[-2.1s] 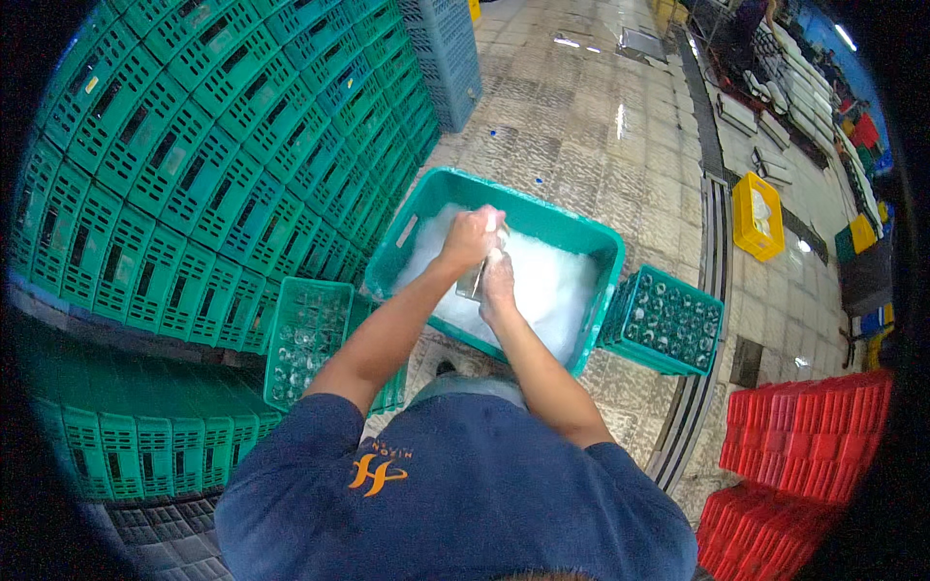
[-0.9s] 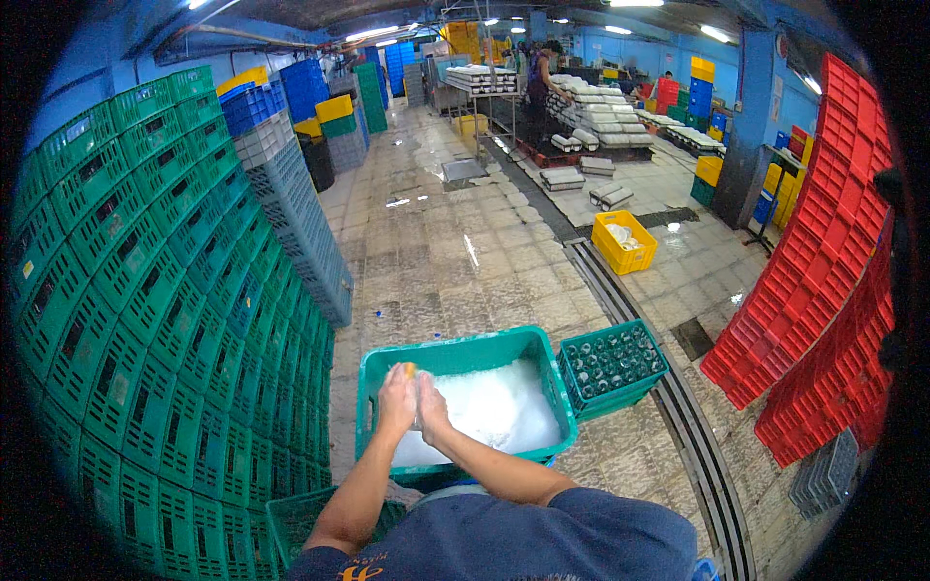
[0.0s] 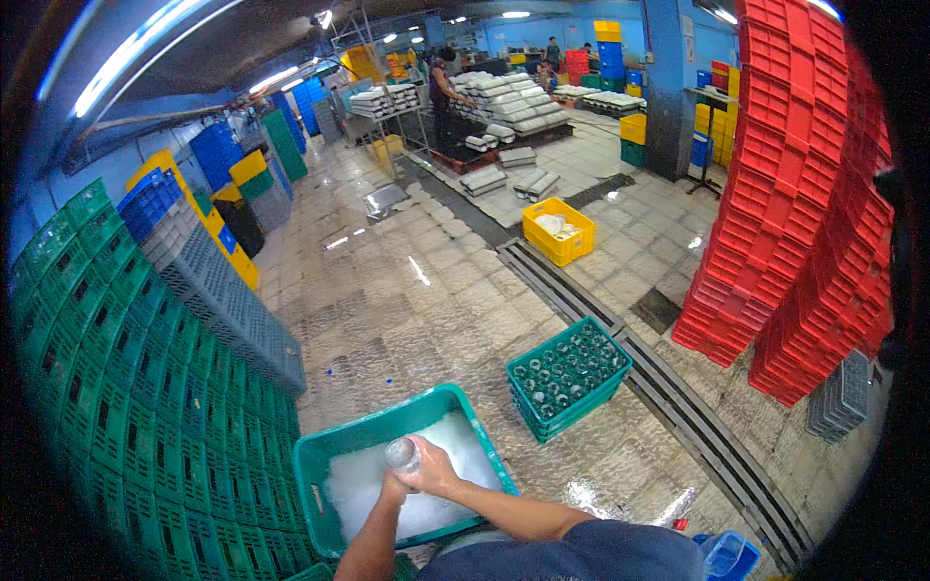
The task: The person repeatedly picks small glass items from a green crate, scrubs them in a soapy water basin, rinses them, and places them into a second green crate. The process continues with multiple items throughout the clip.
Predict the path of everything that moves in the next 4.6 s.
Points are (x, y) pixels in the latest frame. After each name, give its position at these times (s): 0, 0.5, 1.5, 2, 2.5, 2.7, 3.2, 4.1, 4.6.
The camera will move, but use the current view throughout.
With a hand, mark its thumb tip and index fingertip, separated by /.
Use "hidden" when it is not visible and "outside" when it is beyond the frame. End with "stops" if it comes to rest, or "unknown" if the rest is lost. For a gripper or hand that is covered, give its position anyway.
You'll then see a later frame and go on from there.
yellow and green sponge: (388, 484) (440, 498) hidden hidden hidden hidden hidden (349, 434) outside
clear drinking glass: (403, 455) (451, 446) (329, 480) (368, 451) (370, 473) (386, 452) (382, 447) (373, 436) (300, 566)
left hand: (413, 460)/(415, 455) (446, 476)/(446, 471) (322, 479)/(327, 468) (391, 480)/(379, 451) (354, 444)/(356, 454) (373, 448)/(371, 447) (392, 436)/(385, 415) (368, 439)/(353, 432) (297, 576)/(297, 576)
right hand: (395, 470)/(406, 436) (440, 465)/(455, 430) (325, 485)/(323, 464) (354, 423)/(355, 423) (373, 471)/(364, 472) (390, 449)/(382, 449) (411, 415)/(405, 417) (373, 410)/(372, 416) (365, 530)/(356, 504)

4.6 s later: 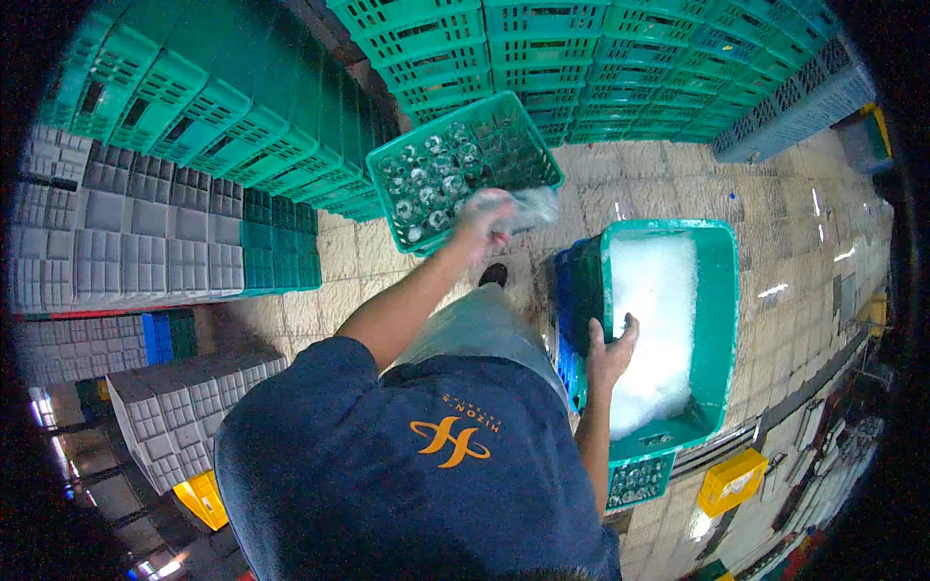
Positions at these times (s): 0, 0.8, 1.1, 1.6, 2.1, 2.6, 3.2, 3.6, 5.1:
yellow and green sponge: (487, 206) (466, 164) (484, 172) (530, 191) (607, 229) (636, 346) (646, 436) (647, 481) (661, 376)
clear drinking glass: (529, 208) (480, 178) hidden hidden hidden hidden hidden hidden hidden
clear drinking glass: hidden hidden hidden hidden (618, 267) (671, 418) (618, 519) (641, 484) (661, 460)
left hand: (510, 204)/(506, 195) (479, 186)/(480, 169) (491, 201)/(498, 196) (484, 201)/(481, 200) (601, 268)/(610, 244) (731, 497)/(737, 493) (630, 401)/(630, 393) (626, 490)/(654, 476) (671, 385)/(663, 385)
right hand: (596, 324)/(632, 315) (605, 322)/(618, 323) (606, 322)/(618, 323) (614, 314)/(633, 315) (599, 293)/(655, 267) (687, 418)/(696, 413) (633, 538)/(639, 514) (653, 497)/(653, 487) (680, 480)/(680, 450)

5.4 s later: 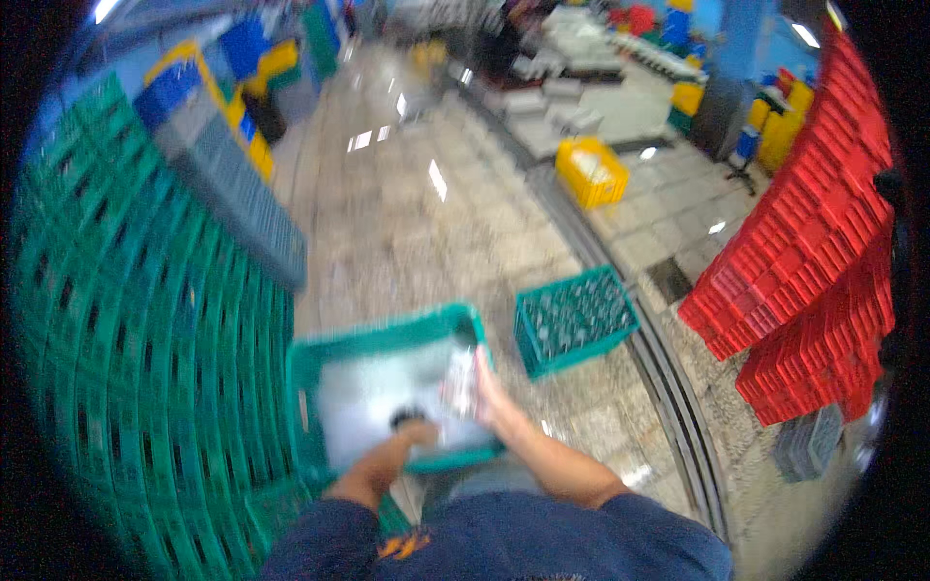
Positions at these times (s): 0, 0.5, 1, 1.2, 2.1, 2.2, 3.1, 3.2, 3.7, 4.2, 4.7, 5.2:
yellow and green sponge: (388, 369) (381, 356) (360, 355) (375, 358) hidden hidden hidden hidden hidden (281, 452) (292, 532) (302, 491)
clear drinking glass: (462, 381) (413, 382) (384, 406) (397, 373) (380, 354) (376, 365) (391, 397) (386, 390) (389, 384) (291, 437) (300, 523) hidden
left hand: (429, 437)/(425, 433) (403, 370)/(399, 362) (362, 366)/(364, 360) (393, 369)/(385, 354) (406, 385)/(384, 353) (407, 386)/(384, 351) (379, 367)/(366, 364) (364, 348)/(362, 345) (352, 355)/(362, 362) (287, 450)/(287, 437) (298, 524)/(294, 526) (301, 498)/(299, 495)
right hand: (482, 346)/(451, 361) (415, 345)/(390, 357) (374, 374)/(382, 379) (395, 357)/(391, 363) (370, 320)/(369, 321) (365, 326)/(364, 325) (369, 405)/(377, 388) (381, 383)/(368, 391) (387, 366)/(383, 359) (291, 424)/(291, 413) (335, 433)/(336, 417) (331, 437)/(337, 429)

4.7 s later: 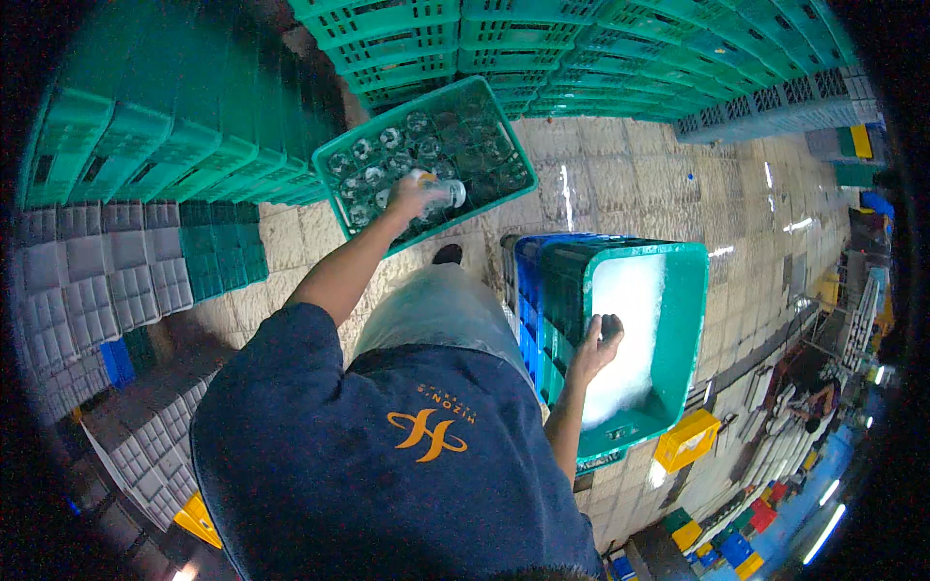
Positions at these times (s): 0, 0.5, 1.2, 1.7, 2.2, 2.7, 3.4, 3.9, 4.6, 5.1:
yellow and green sponge: (424, 179) (490, 201) (478, 151) (660, 297) (675, 345) (685, 389) (689, 329) (698, 323) hidden hidden
clear drinking glass: hidden hidden (490, 180) (647, 392) (636, 428) (654, 376) (639, 337) (658, 346) (669, 393) (664, 388)
left hand: (441, 195)/(432, 180) (481, 200)/(483, 194) (484, 185)/(482, 156) (655, 312)/(658, 299) (606, 373)/(604, 369) (684, 388)/(702, 376) (686, 334)/(687, 326) (703, 337)/(698, 325) (646, 424)/(671, 405) (665, 398)/(671, 388)
right hand: (597, 319)/(610, 316) (595, 319)/(599, 321) (593, 305)/(616, 296) (628, 397)/(667, 381) (652, 434)/(656, 426) (686, 373)/(685, 357) (676, 349)/(666, 327) (686, 352)/(675, 328) (695, 386)/(694, 378) (681, 387)/(677, 379)

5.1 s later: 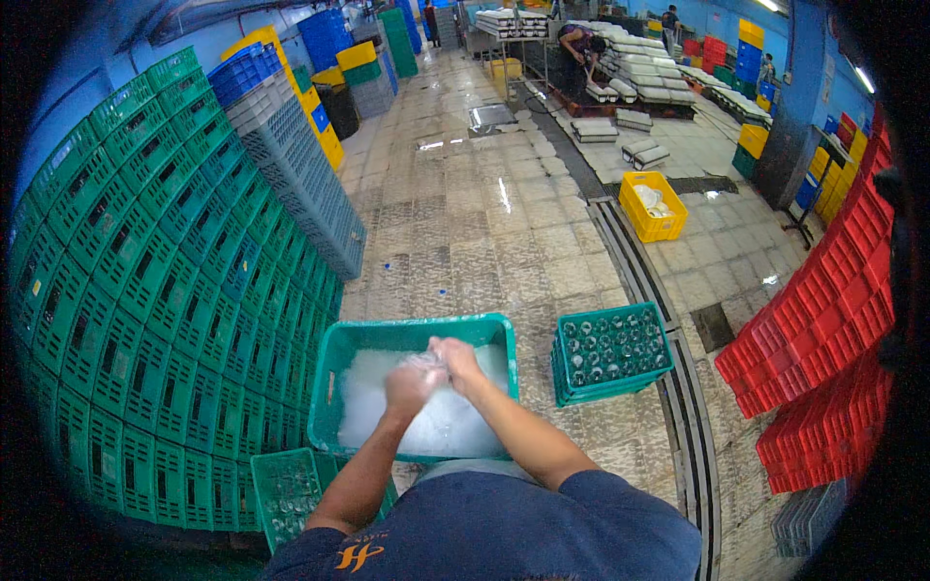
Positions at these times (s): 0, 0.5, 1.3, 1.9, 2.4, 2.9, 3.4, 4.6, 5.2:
yellow and green sponge: hidden hidden (405, 399) (289, 486) hidden hidden hidden hidden hidden
clear drinking glass: (427, 366) (428, 390) (421, 385) (301, 473) hidden hidden hidden hidden hidden
clear drinking glass: hidden hidden hidden hidden hidden hidden (292, 483) (499, 403) (415, 376)
left hand: (432, 367)/(428, 358) (431, 367)/(427, 367) (424, 399)/(402, 381) (298, 473)/(295, 477) (310, 480)/(302, 470) (318, 489)/(315, 482) (287, 483)/(281, 479) (470, 415)/(473, 414) (401, 367)/(400, 352)
right hand: (430, 345)/(431, 346) (417, 397)/(416, 387) (428, 362)/(416, 368) (398, 425)/(410, 423) (412, 436)/(427, 435) (396, 436)/(417, 438) (394, 437)/(409, 433) (508, 381)/(508, 375) (423, 351)/(406, 355)

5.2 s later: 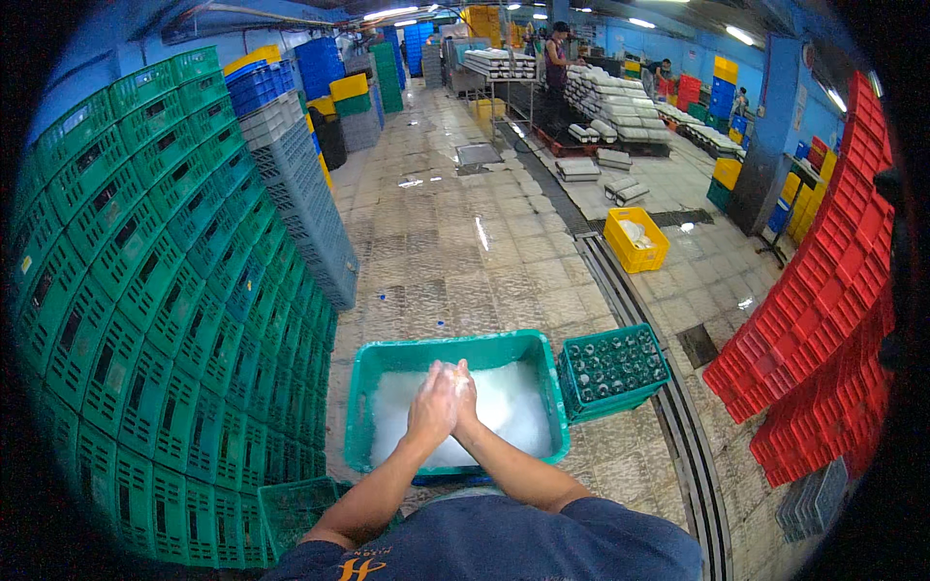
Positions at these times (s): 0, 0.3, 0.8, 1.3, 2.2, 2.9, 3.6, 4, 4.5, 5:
yellow and green sponge: hidden (435, 387) (434, 390) (450, 394) hidden hidden hidden (424, 355) (413, 369) (418, 364)
clear drinking glass: (455, 389) (436, 407) (439, 410) (488, 404) (552, 385) (579, 419) (452, 373) (422, 391) (428, 395) (441, 397)
left hand: (449, 379)/(444, 364) (422, 387)/(424, 374) (427, 391)/(423, 382) (450, 394)/(447, 395) (444, 454)/(440, 437) (493, 445)/(488, 444) (444, 371)/(446, 352) (420, 367)/(424, 359) (423, 371)/(413, 360) (436, 358)/(419, 363)
right hand: (463, 363)/(443, 370) (444, 372)/(418, 377) (438, 377)/(425, 384) (511, 372)/(482, 385) (583, 355)/(548, 362) (608, 395)/(579, 401) (460, 346)/(442, 347) (441, 353)/(408, 355) (429, 359)/(413, 370) (449, 371)/(431, 381)

